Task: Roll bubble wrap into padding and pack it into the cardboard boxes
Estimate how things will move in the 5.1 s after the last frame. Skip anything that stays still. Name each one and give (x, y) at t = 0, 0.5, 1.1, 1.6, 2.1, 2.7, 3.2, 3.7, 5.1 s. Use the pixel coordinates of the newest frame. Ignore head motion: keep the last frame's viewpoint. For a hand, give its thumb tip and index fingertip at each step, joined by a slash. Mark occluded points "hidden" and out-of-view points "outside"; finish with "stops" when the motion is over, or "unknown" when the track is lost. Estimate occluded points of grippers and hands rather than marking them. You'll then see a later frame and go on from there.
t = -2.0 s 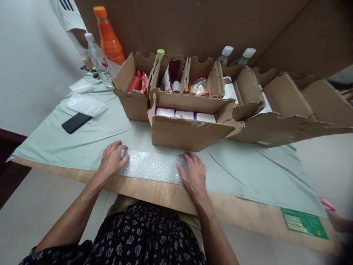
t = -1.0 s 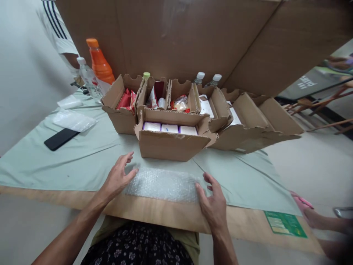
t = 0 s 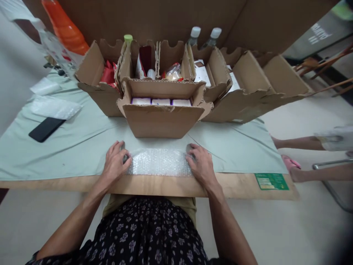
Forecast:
flat bubble wrap sheet: (159, 162) (156, 164) (153, 166) (154, 160) (154, 160) (154, 160) (154, 160) (174, 166) (166, 99)
left hand: (128, 158)/(128, 157) (123, 159)/(120, 149) (120, 153)/(120, 143) (118, 154)/(115, 142) (146, 168)/(148, 154) (132, 163)/(136, 155) (145, 154)/(145, 150) (146, 162)/(148, 158) (137, 95)/(130, 98)
right hand: (187, 156)/(186, 154) (191, 159)/(192, 152) (189, 165)/(189, 154) (188, 153)/(189, 144) (178, 163)/(178, 153) (180, 164)/(178, 155) (196, 154)/(196, 149) (201, 168)/(204, 152) (205, 102)/(190, 98)

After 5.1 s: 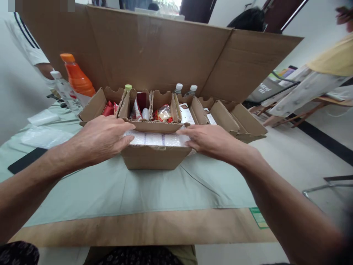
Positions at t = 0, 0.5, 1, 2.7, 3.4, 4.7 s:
flat bubble wrap sheet: (157, 138) (159, 137) (79, 110) stops
cardboard box of white and purple packs: (156, 149) (156, 149) (159, 155) (33, 180) (76, 120) (76, 121)
left hand: (132, 136)/(126, 137) (136, 128)/(134, 130) (141, 169)/(132, 155) unknown
right hand: (190, 141)/(177, 137) (195, 135)/(184, 136) (179, 165)/(179, 153) (78, 163)/(89, 141) (106, 169)/(102, 164) (118, 184)/(113, 180)

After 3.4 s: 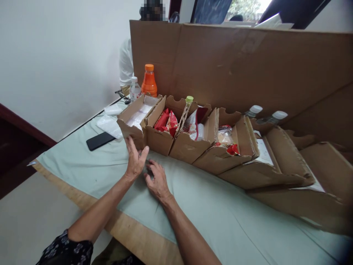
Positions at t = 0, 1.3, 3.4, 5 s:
right hand: (146, 175)/(144, 167) (156, 198)/(152, 190) unknown

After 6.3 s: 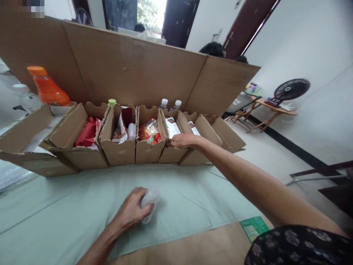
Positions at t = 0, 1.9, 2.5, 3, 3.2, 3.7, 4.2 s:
bunch of rolled bubble wrap: (149, 205) (109, 205) (112, 195) (35, 236) (72, 205) (72, 206) outside
left hand: (150, 204)/(151, 199) (119, 204)/(116, 177) (119, 200)/(117, 188) (81, 223)/(90, 187) (91, 201)/(85, 180) (91, 201)/(92, 187) outside/(67, 215)
right hand: (169, 145)/(172, 148) (131, 131)/(130, 135) (129, 124)/(130, 123) (88, 169)/(103, 182) (92, 129)/(91, 133) (92, 136)/(95, 140) (92, 188)/(99, 196)

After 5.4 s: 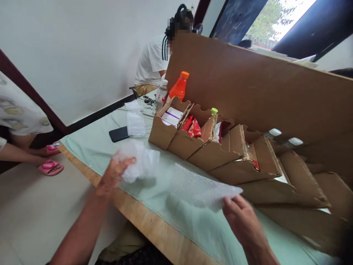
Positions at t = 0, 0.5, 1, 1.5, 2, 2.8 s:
flat bubble wrap sheet: (201, 188) (178, 196) (152, 205) (124, 214) (133, 132) (137, 121)
bunch of rolled bubble wrap: (137, 161) (140, 132) (140, 138) stops
left hand: (138, 156)/(136, 150) (134, 141)/(147, 125) (134, 152)/(141, 132) (127, 191)/(133, 183) (134, 107)/(129, 101) (138, 142)/(140, 128)

